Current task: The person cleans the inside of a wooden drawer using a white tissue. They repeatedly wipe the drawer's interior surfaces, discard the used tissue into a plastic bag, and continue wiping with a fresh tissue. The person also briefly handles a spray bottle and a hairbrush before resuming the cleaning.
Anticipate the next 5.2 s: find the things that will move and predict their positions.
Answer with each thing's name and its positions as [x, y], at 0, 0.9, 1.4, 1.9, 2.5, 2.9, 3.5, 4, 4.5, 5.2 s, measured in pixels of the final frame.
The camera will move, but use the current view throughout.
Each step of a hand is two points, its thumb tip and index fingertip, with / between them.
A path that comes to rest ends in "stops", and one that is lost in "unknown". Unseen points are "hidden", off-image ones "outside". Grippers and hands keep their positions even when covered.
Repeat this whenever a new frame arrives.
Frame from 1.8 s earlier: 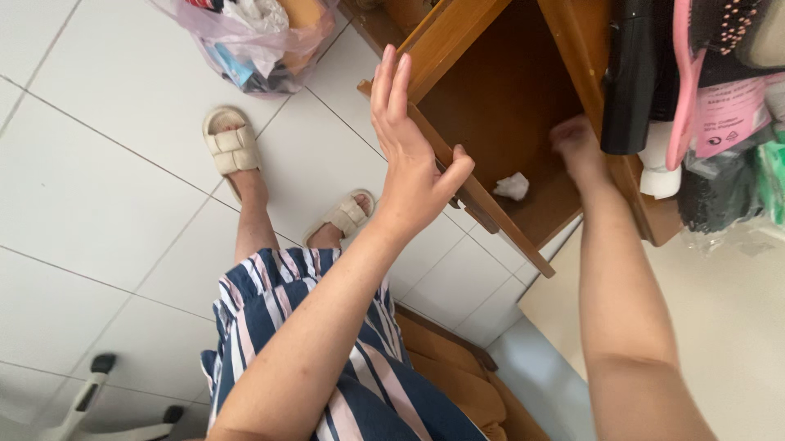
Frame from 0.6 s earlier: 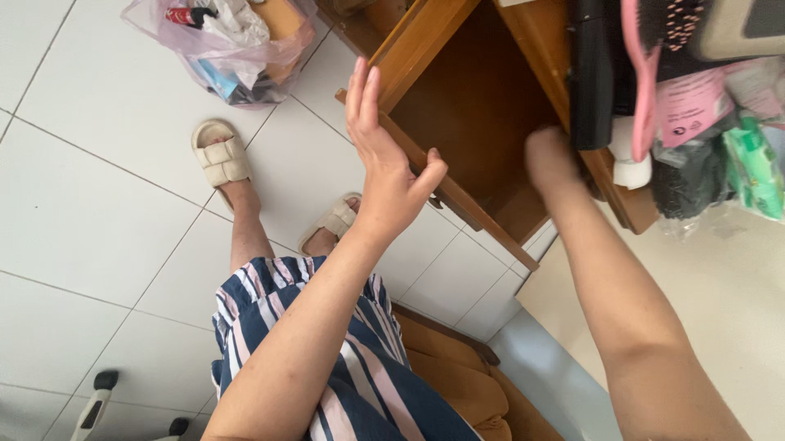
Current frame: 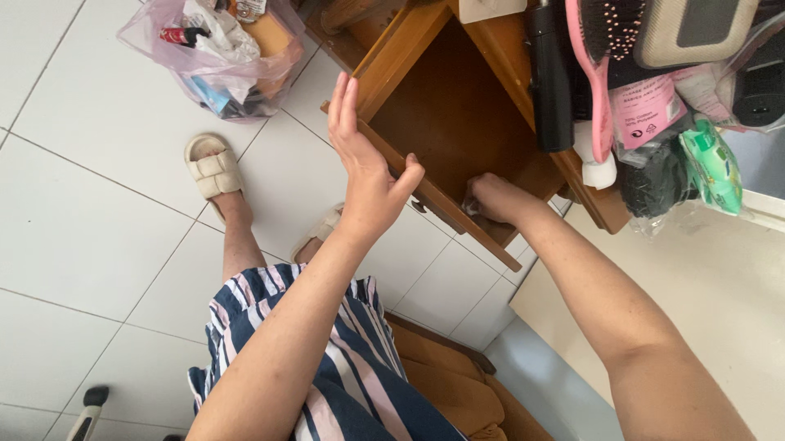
crumpled white tissue: [471, 205] [529, 138] [482, 165] [493, 72] [436, 54] [464, 159] [515, 203] [534, 161] [491, 165] [529, 223]
left hand: [408, 158]/[351, 84] [407, 154]/[351, 91] [404, 153]/[349, 89] [402, 148]/[348, 84] [400, 148]/[347, 85] [407, 152]/[354, 91] [411, 153]/[365, 94] stops
right hand: [474, 205]/[469, 205] [510, 141]/[514, 128] [464, 167]/[458, 165] [455, 78]/[455, 71] [417, 66]/[411, 54] [434, 163]/[432, 162] [485, 203]/[476, 200] [464, 166]/[460, 161] [434, 167]/[435, 167] [495, 218]/[490, 217]

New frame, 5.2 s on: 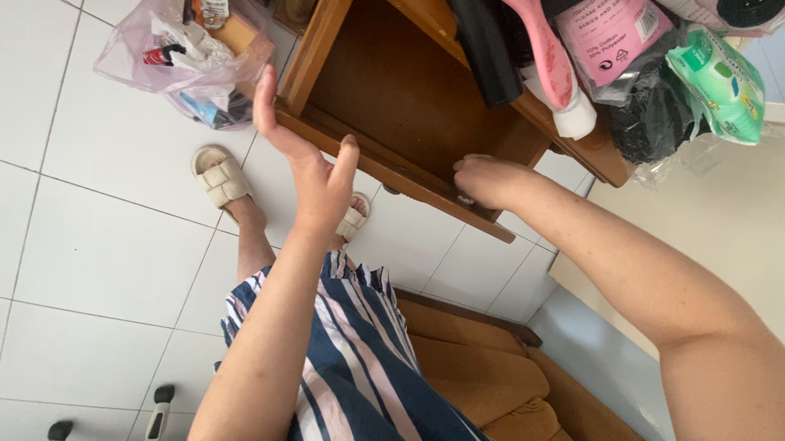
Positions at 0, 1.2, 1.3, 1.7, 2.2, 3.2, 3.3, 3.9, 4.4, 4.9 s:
crumpled white tissue: [465, 197] [471, 199] [473, 197] [388, 113] [412, 131] [471, 177] [466, 174] [425, 130] [362, 40] [427, 157]
left hand: [349, 140]/[271, 87] [356, 140]/[282, 90] [356, 140]/[281, 90] [354, 142]/[279, 93] [353, 140]/[275, 91] [461, 171]/[455, 151] [461, 171]/[459, 154] [409, 188]/[427, 134] [329, 143]/[250, 98] [345, 132]/[240, 101]
right hand: [484, 190]/[478, 191] [478, 196]/[478, 195] [480, 195]/[484, 193] [379, 107]/[382, 105] [332, 104]/[311, 97] [475, 163]/[469, 159] [472, 162]/[465, 158] [430, 140]/[425, 123] [367, 48]/[357, 34] [436, 157]/[423, 156]

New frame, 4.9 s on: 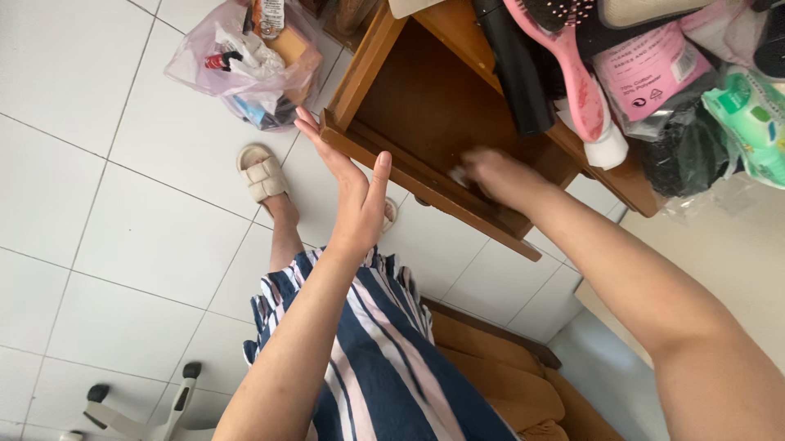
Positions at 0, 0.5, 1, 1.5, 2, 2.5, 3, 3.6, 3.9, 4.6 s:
crumpled white tissue: [460, 175] [441, 131] [442, 134] [415, 141] [264, 123] [184, 38] hidden hidden hidden hidden
green plastic packet: [749, 123] [749, 123] [749, 123] [749, 123] [749, 123] [749, 123] [749, 123] [749, 123] [749, 123] outside
left hand: [387, 154]/[296, 120] [385, 152]/[295, 120] [377, 152]/[288, 121] [373, 152]/[279, 120] [291, 164]/[255, 134] [224, 106]/[219, 99] [278, 140]/[273, 127] [309, 182]/[301, 170] [347, 195]/[345, 177] [630, 234]/[611, 206]
right hand: [469, 175]/[457, 173] [448, 138]/[442, 134] [451, 141]/[438, 132] [422, 144]/[411, 138] [274, 139]/[273, 123] [203, 54]/[196, 17] [50, 249]/[40, 190] [539, 242]/[541, 221] [708, 242]/[691, 223] outside

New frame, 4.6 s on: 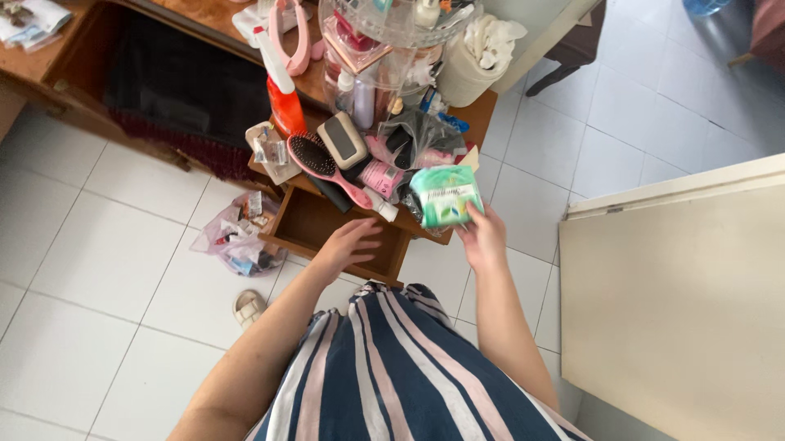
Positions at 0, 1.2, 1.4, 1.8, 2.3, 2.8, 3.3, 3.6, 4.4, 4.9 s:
green plastic packet: [445, 196] [333, 199] [333, 180] hidden hidden hidden hidden hidden hidden hidden
clear bag of round black items: [411, 138] [411, 138] [411, 138] [411, 138] [411, 138] [411, 138] [438, 148] [458, 152] [382, 211] [339, 210]
left hand: [366, 223]/[375, 220] [252, 269]/[259, 264] [221, 289]/[231, 284] [220, 292]/[228, 289] [221, 249]/[229, 244] [331, 203]/[337, 197] [367, 225]/[373, 217] [400, 202]/[398, 199] [355, 180]/[367, 179] [345, 184]/[357, 183]
right hand: [468, 205]/[464, 198] [351, 201]/[359, 199] [342, 175]/[356, 180] [314, 170]/[331, 167] [326, 224]/[324, 215] [417, 148]/[440, 134] [460, 127]/[455, 123] [479, 122]/[471, 120] [406, 211]/[405, 193] [329, 234]/[345, 190]

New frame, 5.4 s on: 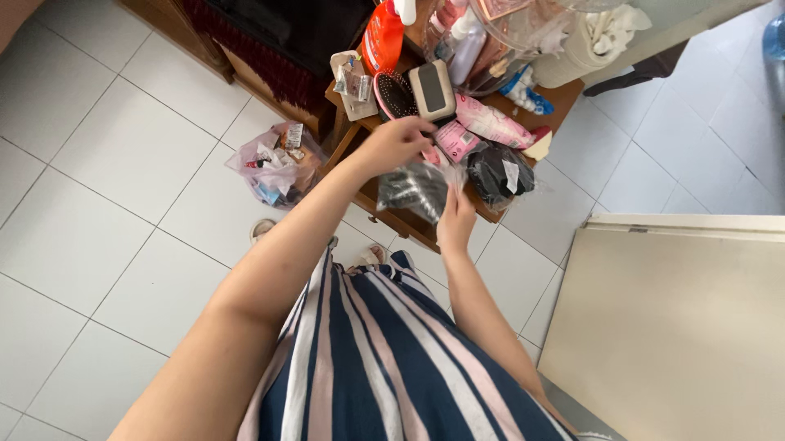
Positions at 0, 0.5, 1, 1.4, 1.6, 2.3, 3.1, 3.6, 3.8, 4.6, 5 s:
clear bag of round black items: [415, 190] [405, 193] [407, 195] [399, 191] [393, 190] [393, 171] stops
long black cylindrical case: [398, 138] [398, 138] [398, 138] [398, 138] [398, 138] [355, 123] [364, 151] [388, 151] stops
clear bag of black fabric with white label: [500, 174] [500, 174] [500, 174] [500, 174] [500, 174] [500, 174] [500, 174] [500, 174] [493, 163] [515, 203] [433, 218]
small clear plastic packet: [353, 85] [353, 85] [322, 78] [329, 72] [327, 73] [338, 79] stops
left hand: [424, 146]/[430, 131] [304, 107]/[277, 100] [329, 77]/[309, 57] [338, 78]/[296, 44] [335, 77]/[293, 44] [311, 73]/[293, 55] [320, 86]/[312, 71] [380, 136]/[384, 135] [429, 164]/[433, 165] [442, 190]/[446, 185] [387, 188]/[399, 185]
right hand: [449, 188]/[447, 182] [433, 207]/[431, 190] [435, 198]/[432, 193] [426, 202]/[422, 195] [420, 205]/[420, 197] [372, 146]/[381, 118] [376, 189]/[381, 168] [514, 179]/[519, 195] [504, 165]/[499, 182] [525, 209]/[532, 209] [448, 236]/[457, 211]

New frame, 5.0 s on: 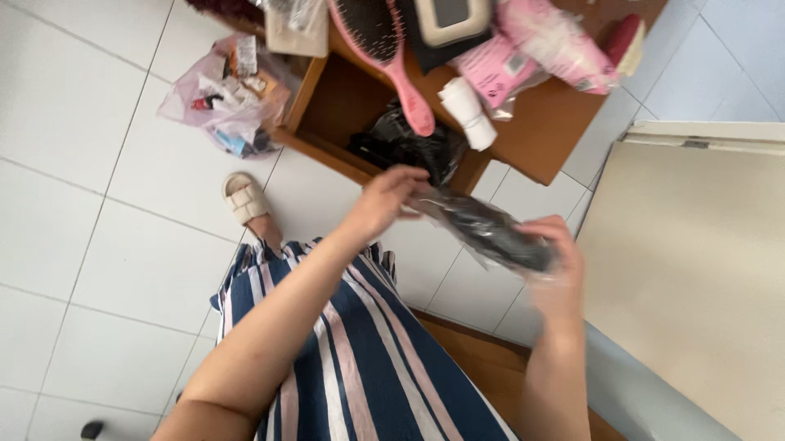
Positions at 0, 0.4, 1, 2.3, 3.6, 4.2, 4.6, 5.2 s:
clear bag of black fabric with white label: [486, 230] [420, 167] [450, 117] [383, 156] stops
small white roll: [467, 113] [467, 113] [467, 113] [408, 172] hidden hidden hidden hidden
long pink and white cotton pad pack: [558, 43] [558, 43] [558, 43] [558, 43] [558, 43] [484, 17] [493, 23] [517, 66]
pink cotton pad pack with barcode: [497, 69] [497, 69] [497, 69] [497, 69] [497, 69] [497, 69] [497, 69] [459, 75]
left hand: [410, 183]/[425, 173] [362, 150]/[379, 126] [358, 157]/[387, 124] [379, 145]/[380, 122] [350, 135]/[337, 120] [376, 48]/outside [367, 51]/outside [368, 56]/outside
right hand: [512, 257]/[528, 226] [432, 187]/[425, 160] [468, 119]/[476, 102] [419, 188]/[427, 180] [509, 144]/[505, 124] [492, 76]/outside [464, 82]/[518, 22] [471, 108]/[522, 55]

